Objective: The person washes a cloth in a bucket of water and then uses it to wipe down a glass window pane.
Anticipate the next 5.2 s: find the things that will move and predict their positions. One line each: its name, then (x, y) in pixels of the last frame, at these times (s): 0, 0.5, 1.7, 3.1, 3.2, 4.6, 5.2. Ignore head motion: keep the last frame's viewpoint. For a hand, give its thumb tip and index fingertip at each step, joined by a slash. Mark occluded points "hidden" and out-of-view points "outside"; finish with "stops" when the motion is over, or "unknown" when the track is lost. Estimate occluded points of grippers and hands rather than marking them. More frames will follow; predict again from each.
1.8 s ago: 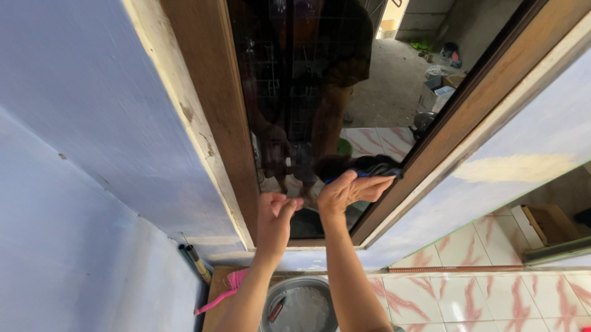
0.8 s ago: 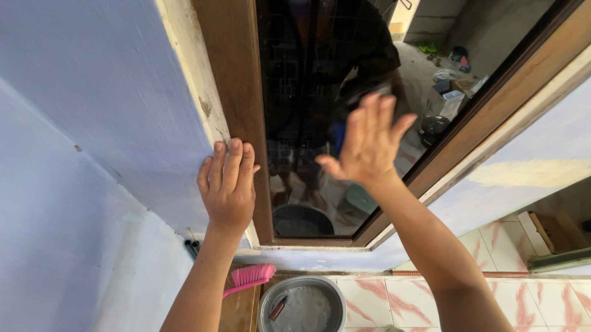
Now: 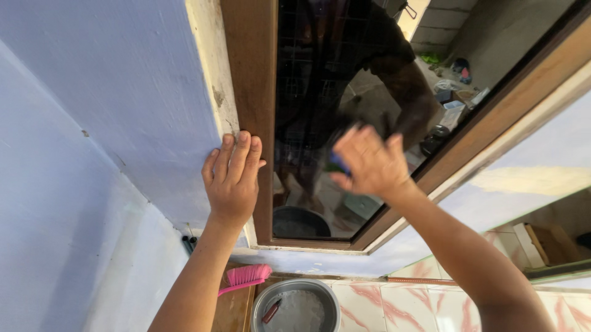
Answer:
black and blue cloth: (345, 155) (385, 161) (344, 106) (285, 173) (286, 167) (357, 141) (361, 200)
right hand: (335, 172)/(346, 142) (349, 173)/(407, 153) (311, 140)/(360, 78) (266, 199)/(281, 161) (271, 193)/(289, 151) (352, 166)/(359, 140) (338, 205)/(375, 201)

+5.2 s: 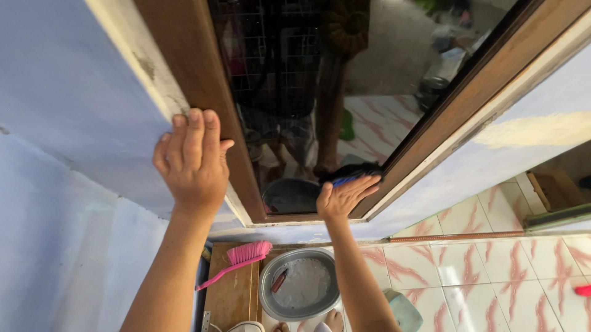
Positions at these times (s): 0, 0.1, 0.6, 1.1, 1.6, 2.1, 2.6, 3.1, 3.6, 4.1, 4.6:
black and blue cloth: (353, 176) (345, 187) (325, 207) (335, 186) (284, 189) (288, 212) (307, 166) (334, 128) (300, 213) (321, 139) outside
left hand: (232, 138)/(211, 113) (233, 139)/(211, 112) (233, 141)/(212, 115) (232, 139)/(211, 113) (230, 140)/(213, 116) (230, 137)/(216, 113) (227, 137)/(213, 116) (222, 140)/(207, 121) (223, 140)/(208, 116) (220, 134)/(206, 110) (208, 88)/(166, 39)
right hand: (328, 184)/(368, 176) (324, 192)/(360, 187) (335, 200)/(344, 209) (333, 184)/(360, 188) (281, 209)/(274, 188) (300, 234)/(282, 219) (309, 196)/(288, 180) (318, 166)/(328, 133) (309, 234)/(293, 220) (319, 173)/(312, 146) (345, 33)/outside

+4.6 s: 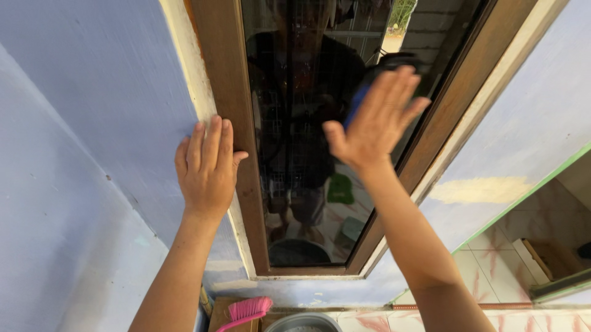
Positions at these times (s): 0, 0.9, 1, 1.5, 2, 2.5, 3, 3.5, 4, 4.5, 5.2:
black and blue cloth: (371, 94) (377, 67) (328, 63) (279, 180) (373, 91) (285, 221) (284, 157) (282, 237) (352, 132) (349, 208) (413, 42)
left hand: (246, 152)/(226, 126) (253, 152)/(233, 123) (254, 152)/(233, 124) (252, 151)/(232, 123) (250, 151)/(233, 124) (251, 151)/(231, 123) (250, 152)/(231, 125) (249, 154)/(231, 126) (244, 150)/(224, 121) (247, 151)/(227, 121) (245, 122)/(227, 99)
right hand: (329, 126)/(388, 80) (336, 101)/(403, 42) (290, 105)/(342, 31) (255, 210)/(274, 170) (332, 120)/(385, 73) (295, 245)/(276, 224) (270, 192)/(272, 148) (294, 261)/(278, 243) (325, 153)/(371, 122) (322, 216)/(361, 205) (359, 79)/(441, 10)

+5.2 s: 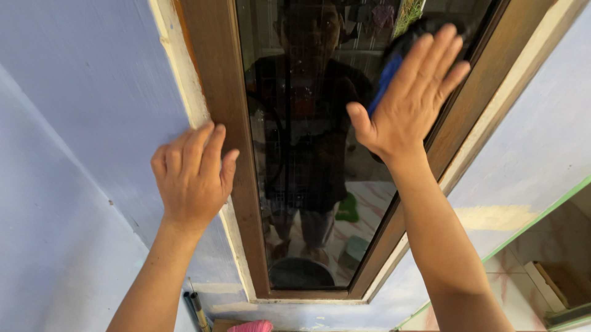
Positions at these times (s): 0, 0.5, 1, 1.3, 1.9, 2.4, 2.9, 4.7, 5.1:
black and blue cloth: (399, 70) (389, 111) (267, 52) (279, 174) outside outside outside outside outside
left hand: (237, 148)/(219, 125) (233, 92)/(213, 62) (229, 89)/(215, 57) (225, 87)/(216, 56) (238, 62)/(214, 52) (248, 9)/outside outside outside outside
right hand: (348, 105)/(425, 41) (345, 145)/(398, 94) (233, 119)/(268, 27) (260, 215)/(270, 159) (365, 21)/outside (236, 49)/outside outside outside outside

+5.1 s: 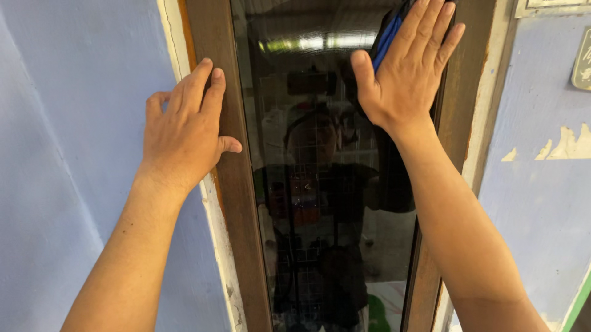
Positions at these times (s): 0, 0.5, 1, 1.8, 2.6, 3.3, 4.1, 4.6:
black and blue cloth: (390, 44) (289, 39) (303, 32) hidden (385, 267) (390, 222) (374, 292) (362, 306)
left hand: (240, 147)/(215, 72) (243, 149)/(219, 72) (243, 150)/(219, 72) (233, 131)/(208, 76) (250, 233)/(235, 186) (251, 237)/(237, 197) (249, 240)/(234, 204) (255, 253)/(236, 215)
right hand: (355, 52)/outside (263, 71)/outside (273, 57)/(307, 3) unknown

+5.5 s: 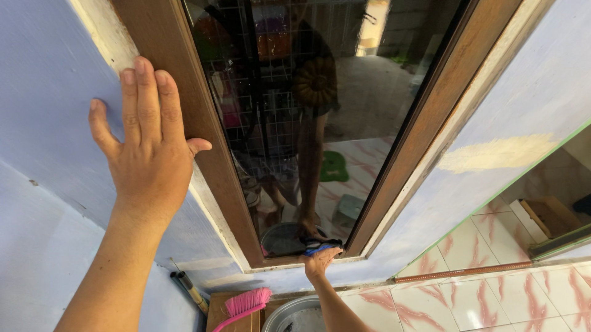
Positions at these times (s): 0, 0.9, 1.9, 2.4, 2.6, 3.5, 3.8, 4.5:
black and blue cloth: (321, 245) (351, 115) (308, 248) (312, 115) (297, 110) (286, 249) (283, 212) (277, 184)
right hand: (297, 251)/(339, 244) (314, 137)/(387, 103) (308, 274)/(294, 255) (296, 164)/(290, 120) (274, 167)/(272, 111) (292, 276)/(275, 259) (289, 247)/(269, 223) (260, 224)/(247, 183)

